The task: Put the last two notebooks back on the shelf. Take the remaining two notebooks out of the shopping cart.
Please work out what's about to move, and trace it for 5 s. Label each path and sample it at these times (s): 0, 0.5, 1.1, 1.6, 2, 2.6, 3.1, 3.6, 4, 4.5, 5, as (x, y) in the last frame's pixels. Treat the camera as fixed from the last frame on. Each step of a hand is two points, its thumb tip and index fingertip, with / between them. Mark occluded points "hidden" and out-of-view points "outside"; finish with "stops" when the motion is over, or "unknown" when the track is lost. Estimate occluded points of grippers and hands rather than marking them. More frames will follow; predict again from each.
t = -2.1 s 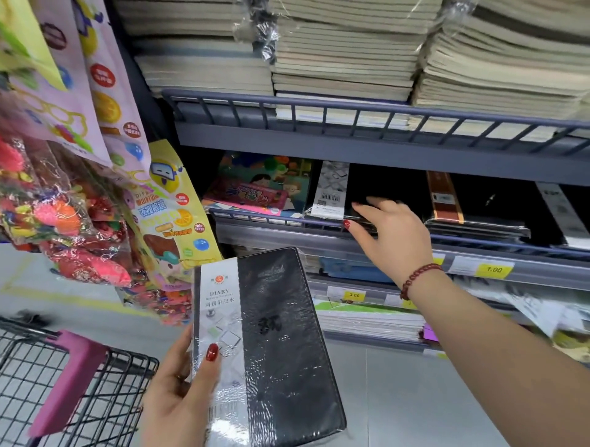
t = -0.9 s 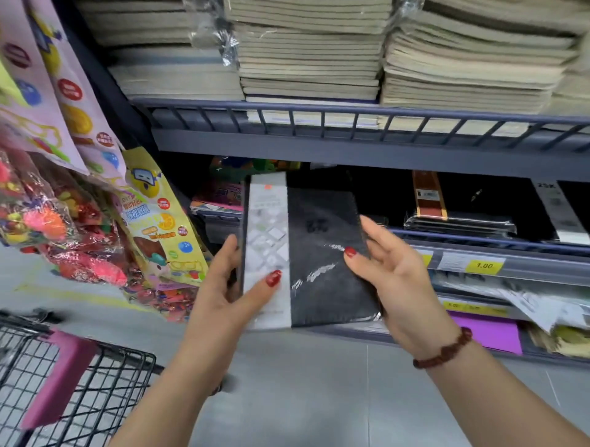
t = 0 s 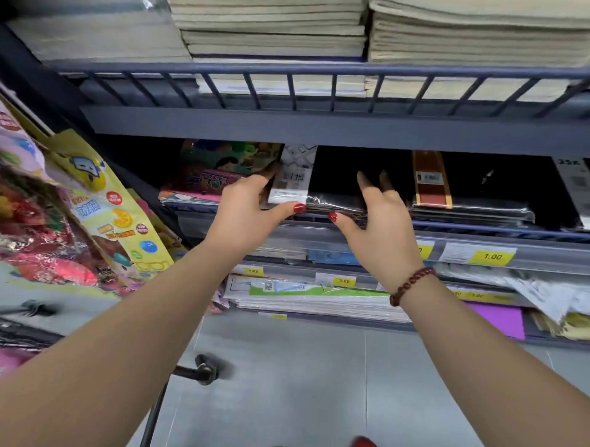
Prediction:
left hand: (301, 204)/(274, 199) (302, 203)/(276, 194) (139, 290)/(131, 226) unknown
right hand: (335, 210)/(359, 165) (336, 206)/(363, 165) (289, 263)/(297, 183) unknown

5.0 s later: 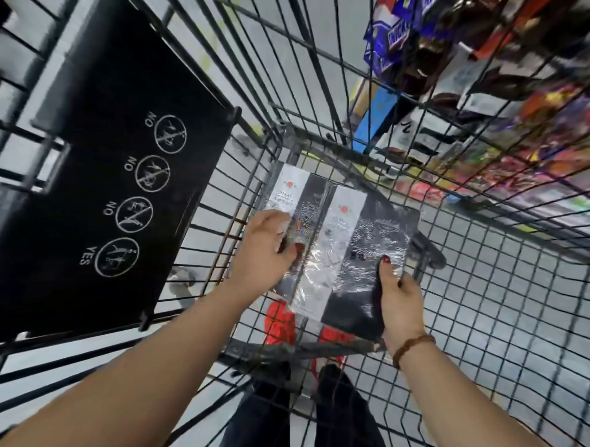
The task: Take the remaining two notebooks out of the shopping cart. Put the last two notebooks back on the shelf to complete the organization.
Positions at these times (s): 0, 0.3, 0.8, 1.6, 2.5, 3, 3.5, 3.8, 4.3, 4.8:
black wrapped diary with white band: (355, 260) (402, 265) (389, 270) (417, 299) hidden hidden hidden hidden hidden outside
black wrapped diary with white band: (293, 221) (302, 233) (308, 239) (336, 265) hidden hidden hidden hidden hidden hidden
left hand: (292, 246)/(291, 216) (282, 247)/(271, 212) (298, 241)/(276, 226) (313, 253)/(307, 238) unknown
right hand: (384, 256)/(376, 265) (436, 260)/(431, 282) (413, 269)/(413, 273) (447, 300)/(447, 295) unknown

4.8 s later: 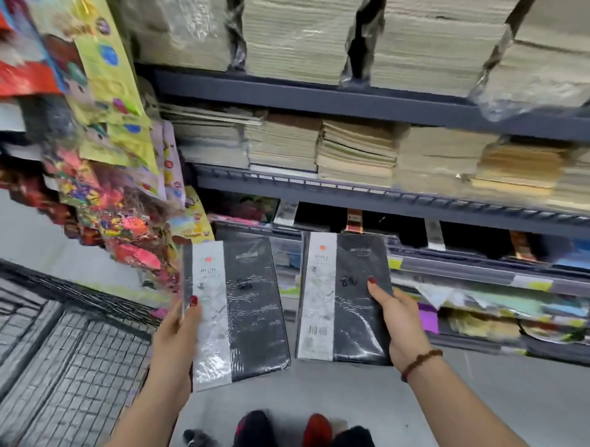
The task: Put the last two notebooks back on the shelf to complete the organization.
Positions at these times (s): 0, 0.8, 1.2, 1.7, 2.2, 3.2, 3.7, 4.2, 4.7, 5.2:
black wrapped diary with white band: (344, 297) (308, 232) (303, 224) (302, 211) (304, 211) hidden hidden hidden hidden hidden
black wrapped diary with white band: (235, 309) (238, 269) (237, 274) (236, 279) (251, 267) (299, 217) (304, 208) stops
left hand: (200, 298)/(201, 289) (215, 258)/(211, 256) (219, 258)/(212, 253) (210, 265)/(202, 257) (229, 250)/(230, 245) (282, 233)/(268, 209) (287, 217)/(272, 222) (286, 228)/(274, 220) (286, 228)/(278, 221) (284, 222)/(280, 213)
right hand: (365, 283)/(362, 285) (307, 220)/(318, 216) (293, 254)/(309, 215) (298, 223)/(301, 205) (298, 228)/(302, 212) (304, 232)/(326, 203) (304, 223)/(324, 227) (312, 229)/(325, 226) (308, 229)/(323, 227) (317, 221)/(334, 212)

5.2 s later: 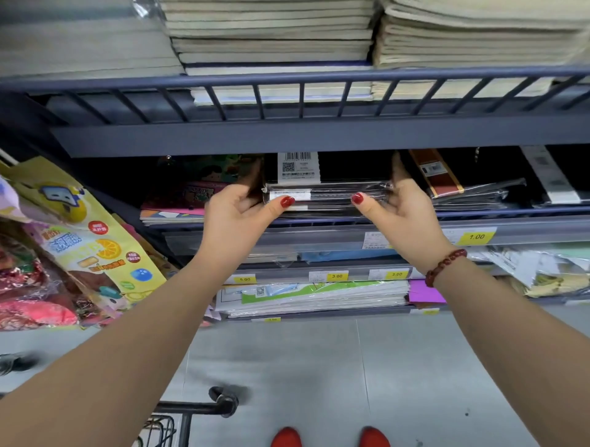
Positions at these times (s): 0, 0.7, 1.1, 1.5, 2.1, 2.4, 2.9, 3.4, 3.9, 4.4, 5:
black wrapped diary with white band: (328, 171) (327, 170) (304, 176) stops
left hand: (288, 203)/(276, 186) (278, 194)/(266, 177) (399, 212)/(383, 171) (443, 199)/(410, 182) (419, 198)/(402, 212) (416, 196)/(399, 208) (407, 194)/(407, 211) (458, 262)/(422, 222) outside outside outside
right hand: (355, 191)/(373, 168) (374, 192)/(381, 169) (478, 209)/(500, 162) (471, 199)/(504, 152) (493, 186)/(495, 171) (496, 192)/(489, 191) (496, 190)/(489, 195) (587, 233)/(588, 189) outside outside outside

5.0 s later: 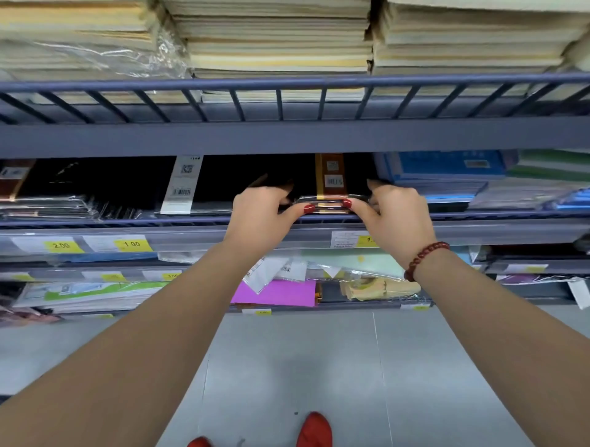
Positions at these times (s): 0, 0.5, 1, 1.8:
left hand: (309, 198)/(291, 196) (302, 202)/(286, 209) (229, 204)/(210, 176) (182, 212)/(164, 205)
right hand: (347, 194)/(365, 187) (347, 205)/(365, 190) (299, 225)/(312, 178) (236, 214)/(263, 187)

